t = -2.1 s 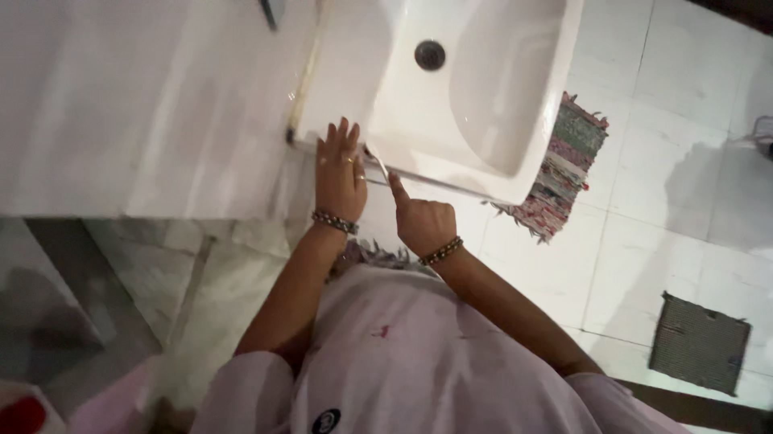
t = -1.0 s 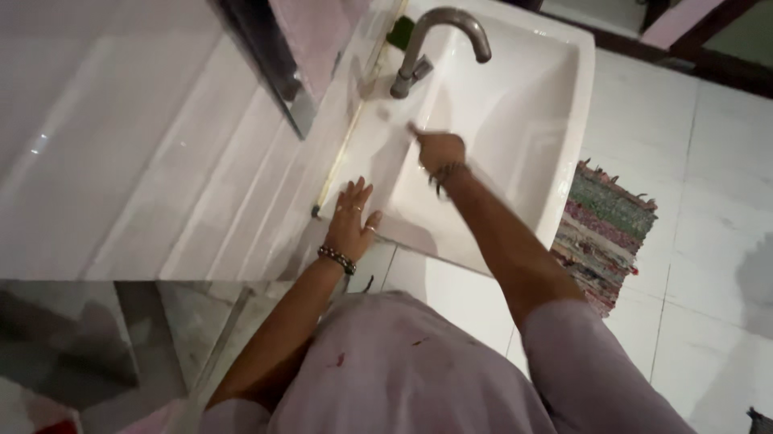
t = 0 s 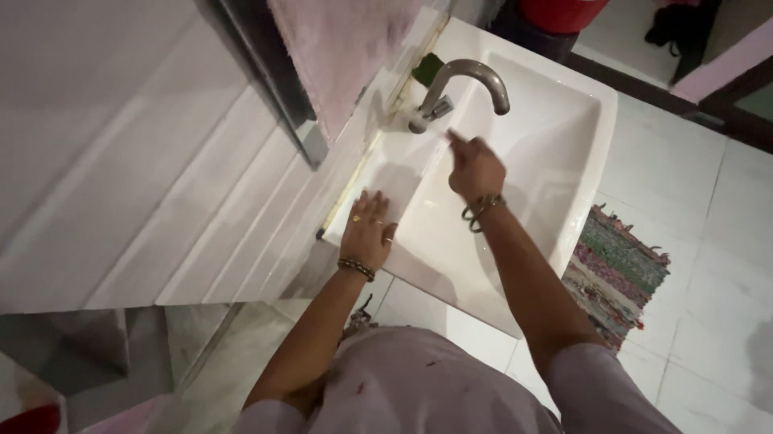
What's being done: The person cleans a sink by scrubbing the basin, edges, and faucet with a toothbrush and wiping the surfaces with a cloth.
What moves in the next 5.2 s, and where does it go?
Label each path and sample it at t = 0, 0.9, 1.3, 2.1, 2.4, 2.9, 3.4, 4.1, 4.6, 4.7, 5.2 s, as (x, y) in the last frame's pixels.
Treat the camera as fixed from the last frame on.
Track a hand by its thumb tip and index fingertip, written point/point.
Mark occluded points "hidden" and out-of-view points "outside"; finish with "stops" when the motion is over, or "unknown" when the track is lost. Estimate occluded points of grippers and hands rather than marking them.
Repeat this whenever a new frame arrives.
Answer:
red and white toothbrush: (444, 131) (467, 141) (512, 194) (400, 154) (407, 125) (406, 129) (403, 118) (406, 130) (406, 130) (410, 130) (411, 142)
left hand: (393, 223)/(385, 197) (411, 234)/(407, 214) (431, 257)/(429, 233) (403, 263)/(407, 240) (368, 248)/(364, 213) (373, 233)/(371, 205) (369, 232)/(368, 206) (369, 230)/(369, 204) (371, 226)/(370, 201) (369, 228)/(369, 204) (368, 231)/(369, 206)
right hand: (458, 151)/(448, 136) (475, 153)/(480, 153) (519, 205)/(522, 203) (409, 170)/(404, 152) (415, 141)/(412, 125) (407, 147)/(406, 128) (410, 137)/(407, 116) (409, 144)/(410, 128) (408, 153)/(409, 133) (413, 164)/(415, 146) (415, 172)/(413, 147)

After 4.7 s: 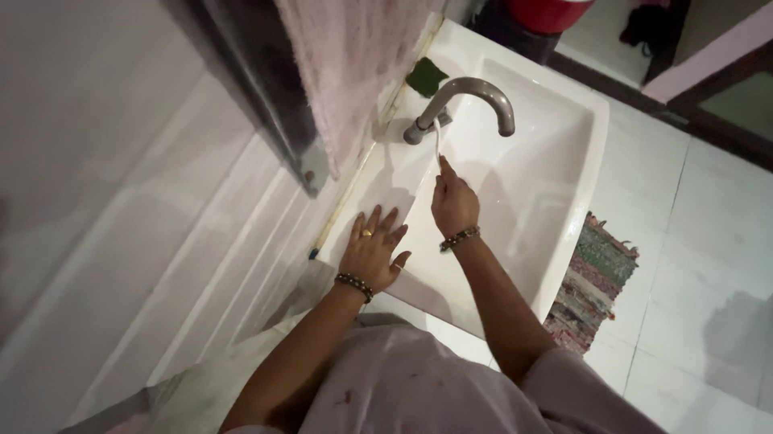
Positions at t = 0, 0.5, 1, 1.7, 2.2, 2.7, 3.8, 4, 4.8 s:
red and white toothbrush: (438, 151) (441, 164) (429, 159) (426, 158) (438, 136) (456, 127) (601, 215) (618, 206) (478, 63)
left hand: (406, 252)/(403, 227) (403, 254)/(402, 228) (406, 251)/(401, 228) (405, 252)/(401, 229) (404, 252)/(398, 230) (403, 245)/(398, 221) (444, 64)/(434, 66) (432, 72)/(421, 63) (460, 158)/(443, 148)
right hand: (441, 185)/(442, 166) (445, 194)/(442, 168) (434, 171)/(429, 163) (428, 170)/(424, 162) (446, 162)/(441, 138) (481, 147)/(478, 122) (618, 238)/(610, 223) (634, 230)/(625, 215) (502, 69)/(488, 59)

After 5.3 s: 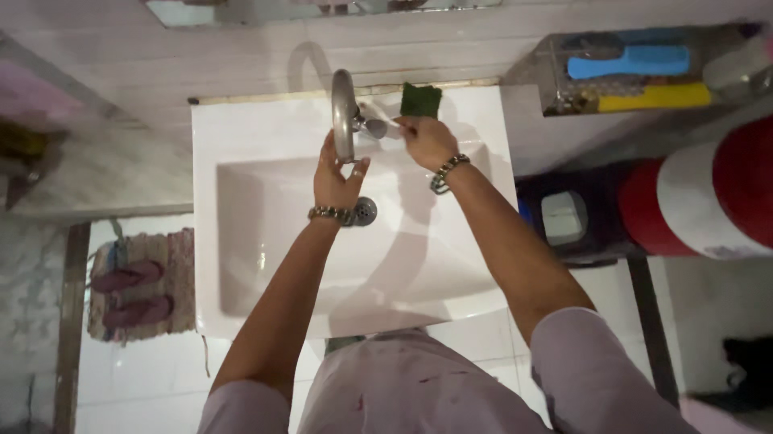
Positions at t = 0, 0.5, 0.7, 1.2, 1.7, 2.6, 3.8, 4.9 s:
red and white toothbrush: (391, 121) (384, 122) (393, 118) (390, 120) (410, 109) (428, 131) (428, 127) (418, 100)
left hand: (365, 160)/(332, 130) (385, 138)/(353, 124) (385, 139)/(359, 123) (387, 133)/(367, 118) (385, 129)/(364, 107) (392, 161)/(341, 136) (347, 275)/(337, 263) (339, 273)/(333, 264)
right hand: (402, 126)/(395, 119) (404, 130)/(386, 119) (410, 126)/(396, 118) (410, 126)/(393, 118) (434, 109)/(432, 111) (454, 151)/(439, 137) (433, 138)/(421, 125) (448, 114)/(424, 98)

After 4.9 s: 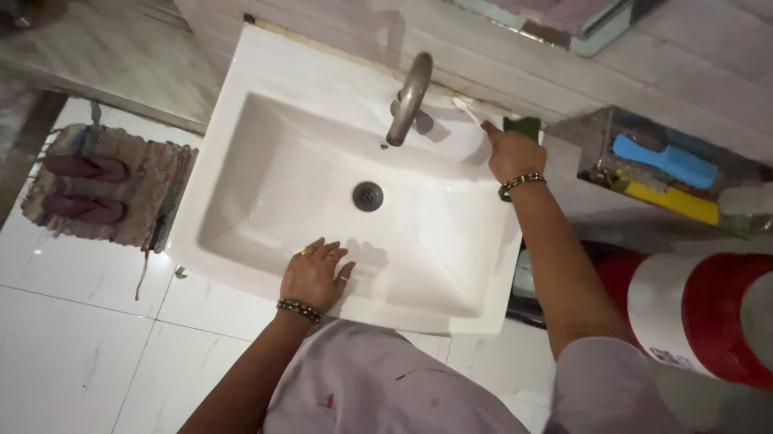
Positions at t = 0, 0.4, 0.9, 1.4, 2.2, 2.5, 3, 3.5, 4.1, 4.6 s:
red and white toothbrush: (478, 119) (473, 125) (515, 174) (530, 207) (482, 323) (465, 323) (467, 310) (453, 306) (404, 291) (388, 290)
left hand: (349, 262)/(342, 250) (349, 264)/(340, 253) (349, 255)/(339, 249) (353, 253)/(343, 247) (343, 237)/(336, 240) (324, 247)/(324, 235) (319, 285)/(304, 235) (310, 282)/(305, 232) (279, 282)/(268, 229) (272, 279)/(274, 226)
right hand: (502, 143)/(483, 120) (478, 149)/(478, 128) (526, 199)/(520, 183) (549, 236)/(541, 223) (483, 347)/(477, 336) (463, 344)/(464, 328) (463, 338)/(468, 312) (451, 333)/(453, 309) (395, 322)/(401, 294) (380, 317)/(391, 293)

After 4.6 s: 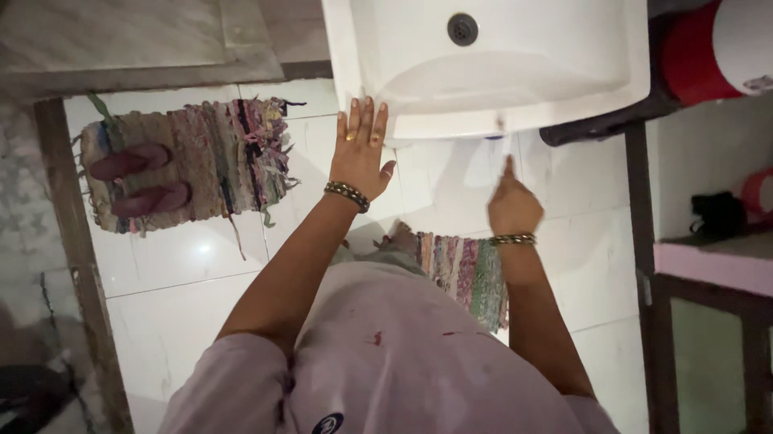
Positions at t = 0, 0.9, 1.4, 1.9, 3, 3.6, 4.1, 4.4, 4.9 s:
red and white toothbrush: (506, 149) (490, 134) (497, 153) (557, 137) (561, 104) (558, 60) (478, 29) (463, 50) (518, 45)
left hand: (390, 165)/(379, 107) (377, 152)/(382, 107) (361, 160)/(342, 113) (365, 163)/(347, 119) (400, 159)/(385, 115) (390, 143)/(376, 121) (376, 137)/(368, 126) (375, 137)/(369, 127) (370, 139)/(366, 134)
right hand: (502, 179)/(509, 152) (494, 153)/(489, 137) (500, 180)/(492, 174) (562, 161)/(555, 148) (562, 107)/(565, 104) (566, 83)/(550, 67) (493, 45)/(481, 31) (468, 71)/(462, 48) (525, 71)/(521, 50)

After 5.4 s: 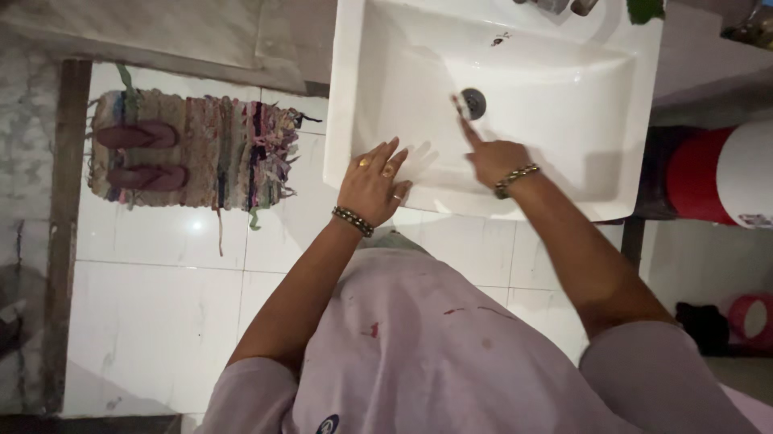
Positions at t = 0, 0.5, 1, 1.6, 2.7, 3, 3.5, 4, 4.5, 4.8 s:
red and white toothbrush: (464, 119) (419, 178) (523, 185) (624, 193) (572, 147) (577, 113) (442, 89) (439, 49) (490, 5) (442, 57)
left hand: (405, 185)/(403, 151) (398, 168)/(401, 142) (406, 175)/(401, 170) (407, 172)/(402, 166) (409, 155)/(401, 153) (411, 156)/(405, 151) (412, 159)/(399, 142) (398, 151)/(379, 120) (404, 157)/(388, 137) (404, 155)/(390, 140)
right hand: (472, 161)/(467, 122) (437, 183)/(427, 177) (548, 199)/(525, 184) (637, 215)/(625, 194) (594, 141)/(585, 143) (588, 117)/(580, 115) (450, 100)/(445, 93) (455, 84)/(448, 50) (492, 35)/outside (466, 76)/(451, 55)

